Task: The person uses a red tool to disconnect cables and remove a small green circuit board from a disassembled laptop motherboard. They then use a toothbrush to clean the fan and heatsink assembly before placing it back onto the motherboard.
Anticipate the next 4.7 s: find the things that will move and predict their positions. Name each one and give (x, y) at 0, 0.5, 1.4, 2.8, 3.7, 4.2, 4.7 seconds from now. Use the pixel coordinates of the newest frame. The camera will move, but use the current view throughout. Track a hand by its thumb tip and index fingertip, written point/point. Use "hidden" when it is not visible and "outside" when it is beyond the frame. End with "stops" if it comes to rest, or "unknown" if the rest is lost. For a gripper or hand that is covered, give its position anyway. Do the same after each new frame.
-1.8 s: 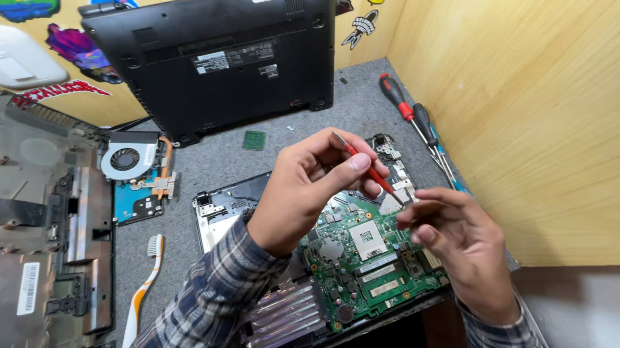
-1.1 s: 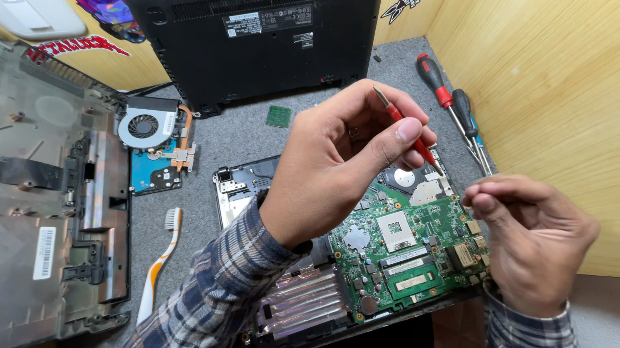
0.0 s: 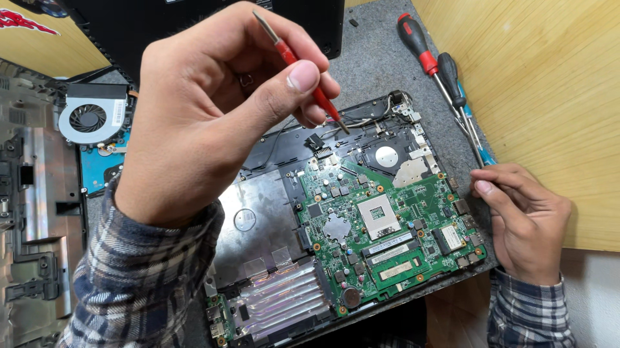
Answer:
small red precision screwdriver: (301, 72) (219, 38) (251, 79) (476, 242) (514, 236) (522, 237) (522, 248)
left hand: (317, 68)/(318, 69) (246, 56)/(260, 50) (237, 38)/(272, 39) (497, 252)/(470, 258) (532, 244)/(521, 246) (529, 250)/(526, 249) (509, 251)/(522, 263)
right hand: (480, 183)/(479, 173) (474, 182)/(473, 172) (493, 222)/(498, 207) (475, 249)/(465, 239) (501, 242)/(489, 236) (501, 254)/(493, 247) (500, 256)/(492, 254)

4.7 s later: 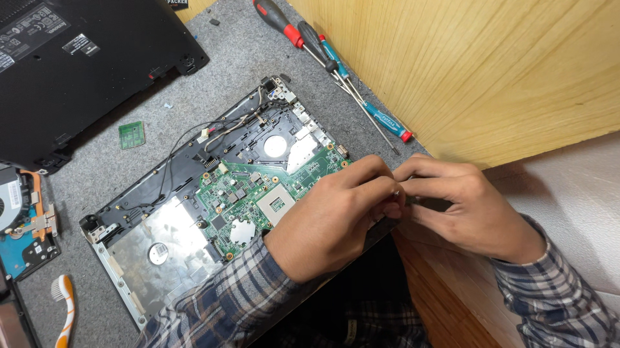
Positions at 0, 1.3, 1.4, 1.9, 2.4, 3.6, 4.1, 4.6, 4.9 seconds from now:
left hand: (387, 203)/(396, 212) (410, 196)/(421, 201) (407, 195)/(427, 204) (391, 193)/(435, 150) (401, 197)/(412, 196) (380, 202)/(389, 198) stops
right hand: (392, 208)/(387, 207) (386, 207)/(395, 209) (396, 206)/(403, 220) (395, 207)/(424, 217) (388, 207)/(396, 197) stops

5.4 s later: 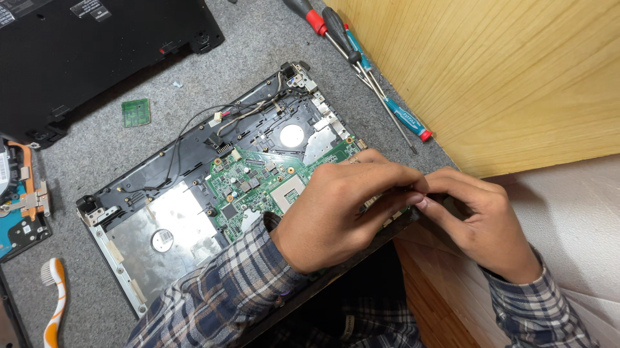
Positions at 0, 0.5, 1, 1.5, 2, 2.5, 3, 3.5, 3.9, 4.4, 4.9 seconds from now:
left hand: (415, 197)/(422, 192) (414, 197)/(421, 190) (416, 198)/(422, 192) (439, 203)/(433, 197) (424, 187)/(419, 194) (439, 192)/(419, 197) (440, 194)/(416, 202) (440, 198)/(421, 204) (443, 198)/(428, 203) (447, 194)/(431, 199) (454, 196)/(436, 196)
right hand: (418, 202)/(413, 196) (417, 200)/(412, 196) (417, 202)/(412, 197) (418, 211)/(418, 207) (410, 203)/(404, 203) (415, 194)/(415, 205) (416, 193)/(415, 207) (420, 205)/(416, 207) (423, 192)/(426, 212) (427, 193)/(420, 207) (424, 197)/(416, 206)

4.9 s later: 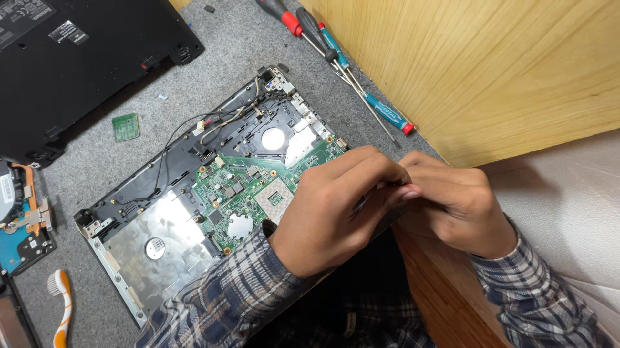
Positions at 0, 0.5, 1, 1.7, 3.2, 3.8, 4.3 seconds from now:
left hand: (414, 192)/(398, 192) (287, 126)/(295, 136) (291, 125)/(297, 132) (297, 130)/(303, 139) (316, 146)/(317, 146) (328, 149)/(328, 147) (334, 148)/(357, 150)
right hand: (397, 193)/(392, 202) (373, 164)/(359, 155) (338, 165)/(343, 163) (342, 161)/(346, 161) (359, 146)/(350, 135) (363, 145)/(352, 138) (351, 154)/(352, 158)

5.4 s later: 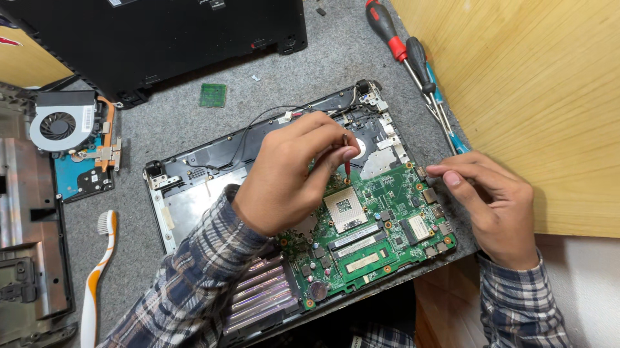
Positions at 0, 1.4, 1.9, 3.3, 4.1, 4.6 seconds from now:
small red precision screwdriver: (347, 160) (351, 161) (316, 177) (328, 197) (326, 202) (317, 192)
left hand: (353, 149)/(352, 155) (349, 143)/(358, 151) (309, 160)/(319, 165) (332, 206)/(330, 198) (329, 192)/(333, 195) (318, 182)/(322, 186)
right hand: (447, 172)/(432, 170) (418, 197)/(412, 179) (346, 203)/(348, 200) (341, 206)/(344, 199) stops

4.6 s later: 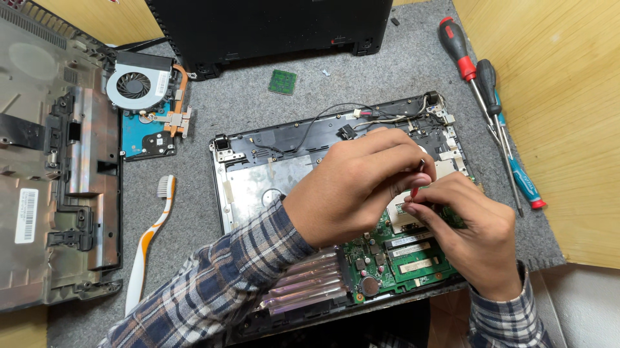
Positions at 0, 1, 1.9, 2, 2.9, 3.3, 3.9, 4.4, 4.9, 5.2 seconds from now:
small red precision screwdriver: (417, 186) hidden (308, 125) (305, 122) (312, 131) (340, 157) (392, 179) (440, 182) (446, 189) (454, 190)
left hand: (421, 175)/(421, 181) (421, 197)/(420, 192) (289, 109)/(302, 115) (289, 109)/(300, 114) (296, 118)/(307, 121) (336, 149)/(343, 154) (384, 165)/(384, 175) (439, 173)/(438, 180) (445, 185)/(444, 188) (451, 188)/(454, 193)
right hand: (408, 205)/(413, 202) (401, 209)/(409, 201) (452, 105)/(450, 101) (405, 91)/(404, 88) (400, 115)/(395, 109) stops

